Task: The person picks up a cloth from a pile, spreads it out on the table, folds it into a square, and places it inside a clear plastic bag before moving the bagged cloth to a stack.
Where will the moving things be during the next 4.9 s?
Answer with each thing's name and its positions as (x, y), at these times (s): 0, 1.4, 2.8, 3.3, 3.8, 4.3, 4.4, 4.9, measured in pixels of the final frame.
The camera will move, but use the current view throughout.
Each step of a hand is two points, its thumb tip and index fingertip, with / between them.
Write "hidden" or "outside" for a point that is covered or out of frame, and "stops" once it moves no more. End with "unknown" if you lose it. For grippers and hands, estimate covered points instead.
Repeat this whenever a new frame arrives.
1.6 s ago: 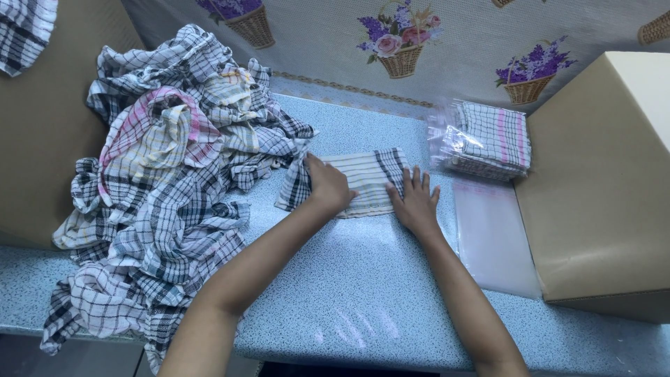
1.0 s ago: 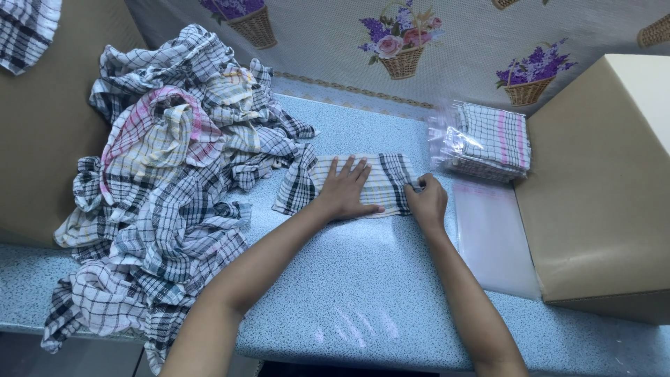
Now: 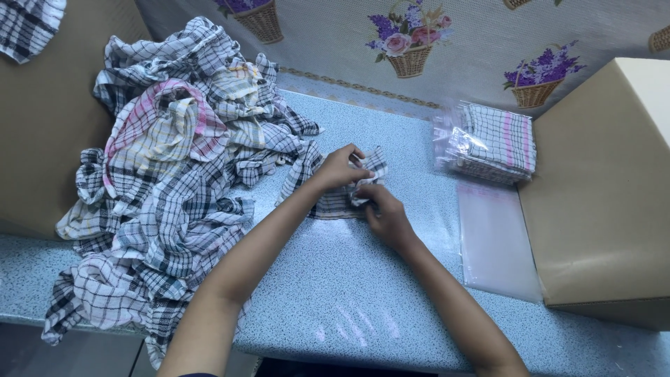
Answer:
black and white plaid cloth: (337, 188) (335, 190) (350, 202) (351, 203) (351, 204) (351, 199) (351, 197) (348, 192)
left hand: (371, 176)/(363, 159) (341, 161)/(344, 154) (377, 183)/(367, 180) (379, 191)/(374, 186) (376, 191)/(371, 192) (356, 164)/(356, 164) (341, 156)/(341, 151) (320, 163)/(304, 159)
right hand: (367, 206)/(357, 191) (375, 214)/(369, 208) (402, 186)/(393, 173) (395, 185)/(394, 182) (399, 174)/(404, 178) (370, 193)/(377, 179) (349, 201)/(364, 179) (354, 202)/(373, 177)

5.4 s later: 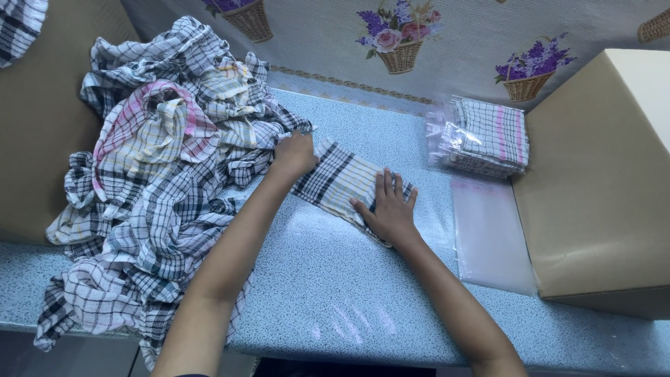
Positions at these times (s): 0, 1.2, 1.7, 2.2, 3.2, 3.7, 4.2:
black and white plaid cloth: (345, 190) (364, 191) (368, 197) (365, 201) (360, 200) (360, 200) (361, 195)
left hand: (314, 158)/(308, 144) (343, 170)/(357, 152) (362, 178)/(370, 156) (367, 203)/(373, 184) (343, 171)/(360, 158) (338, 160)/(353, 152) (368, 181)/(352, 161)
right hand: (350, 199)/(377, 176) (346, 198)/(373, 166) (365, 225)/(385, 184) (396, 186)/(386, 174) (375, 192)/(371, 183) (371, 202)/(370, 187) (370, 193)/(374, 183)

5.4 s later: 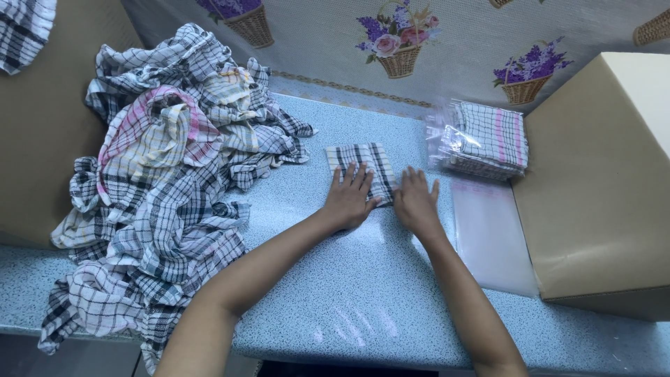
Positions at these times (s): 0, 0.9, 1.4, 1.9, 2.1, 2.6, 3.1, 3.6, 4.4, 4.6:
black and white plaid cloth: (360, 176) (369, 194) stops
clear plastic bag: (492, 236) (490, 232) (391, 168) (391, 149) (382, 148) (370, 153) (368, 155) (371, 142) (385, 141) (378, 124)
left hand: (382, 197)/(371, 176) (389, 191)/(388, 180) (387, 177)/(384, 173) (361, 159)/(366, 159) (352, 173)/(355, 174) (332, 182)/(336, 180) (332, 188)/(333, 183) (348, 176)/(355, 174) (366, 170)/(365, 161) (369, 157)/(370, 152)
right hand: (395, 188)/(401, 174) (454, 195)/(454, 193) (399, 190)/(389, 189) (415, 171)/(414, 173) (401, 183)/(400, 186) (397, 197)/(399, 197) (391, 192)/(398, 196) (394, 181)/(393, 181) (401, 172)/(403, 174) (398, 178)/(407, 172)

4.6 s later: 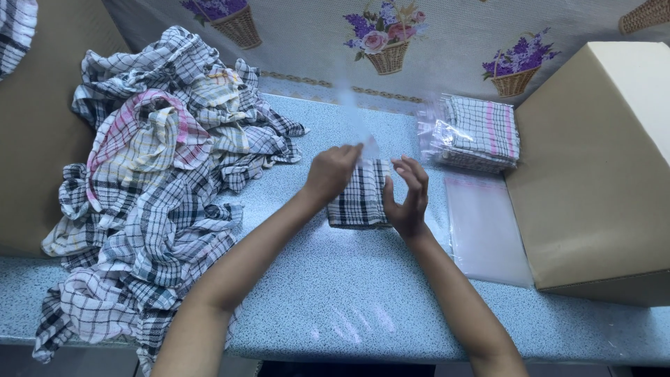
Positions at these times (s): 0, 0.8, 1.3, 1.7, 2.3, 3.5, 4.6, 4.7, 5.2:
black and white plaid cloth: (361, 195) (361, 195) (361, 195) (365, 196) (371, 215) (376, 219) (379, 210) (379, 210) (384, 207)
clear plastic bag: (364, 124) (366, 144) (365, 140) (337, 137) (339, 141) (348, 147) stops
left hand: (359, 157)/(361, 151) (361, 161)/(358, 156) (337, 169)/(351, 149) (326, 164)/(329, 151) (328, 163)/(326, 152) (342, 176)/(342, 172) (345, 178)/(346, 171) (344, 176)/(346, 170) (336, 177)/(340, 173)
right hand: (389, 177)/(396, 170) (382, 177)/(386, 157) (394, 186)/(394, 155) (383, 189)/(371, 183) (359, 210)/(382, 203) (349, 202)/(350, 187) (350, 196)/(355, 179) (339, 207)/(343, 189) (343, 195)/(341, 181)

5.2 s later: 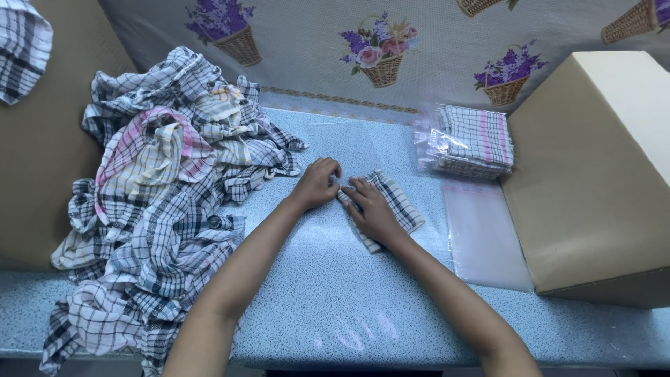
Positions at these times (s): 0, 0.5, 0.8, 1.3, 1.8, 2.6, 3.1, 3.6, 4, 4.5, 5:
black and white plaid cloth: (381, 212) (370, 205) (365, 205) (367, 207) (372, 213) (372, 212) (372, 209) (366, 195) (364, 183) (365, 203) (361, 216)
clear plastic bag: (341, 156) (342, 156) (341, 156) (344, 155) (349, 163) (347, 161) (349, 161) (345, 165) (345, 165) (352, 181) (352, 192)
left hand: (335, 184)/(338, 179) (342, 179)/(339, 175) (336, 179)/(340, 174) (341, 183)/(355, 168) (348, 187)/(367, 173) (345, 187)/(363, 171) (344, 187)/(362, 172) (330, 167)/(328, 152) (331, 168)/(326, 153) (335, 171)/(329, 175) (335, 172)/(332, 159)
right hand: (342, 201)/(339, 188) (343, 186)/(340, 173) (345, 202)/(347, 178) (355, 199)/(355, 183) (374, 199)/(366, 184) (348, 205)/(350, 183) (347, 206)/(350, 183) (337, 197)/(344, 171) (331, 187)/(339, 160) (329, 206)/(345, 174) (339, 224)/(344, 193)

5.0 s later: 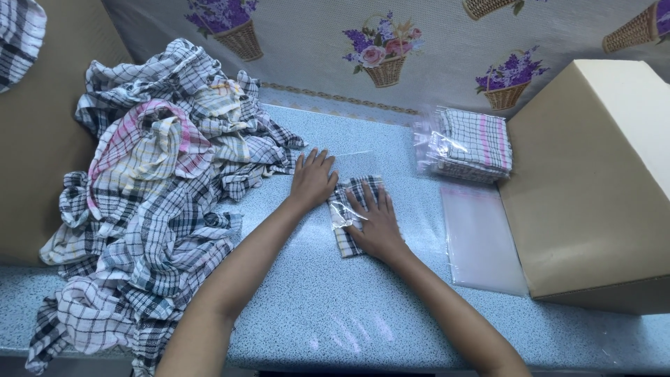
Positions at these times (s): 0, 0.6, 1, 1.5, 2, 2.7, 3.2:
black and white plaid cloth: (362, 216) (356, 206) (352, 194) (352, 189) (352, 189) (352, 187) (356, 183)
left hand: (337, 171)/(335, 158) (335, 169)/(334, 158) (331, 169)/(333, 162) (320, 167)/(327, 159) (322, 170)/(332, 162) (308, 166)/(320, 153) (318, 169)/(323, 163)
right hand: (341, 223)/(346, 192) (328, 208)/(338, 180) (328, 198)/(337, 169) (324, 189)/(335, 163) (324, 189)/(334, 162) (324, 212)/(335, 184) (335, 192)/(342, 172)

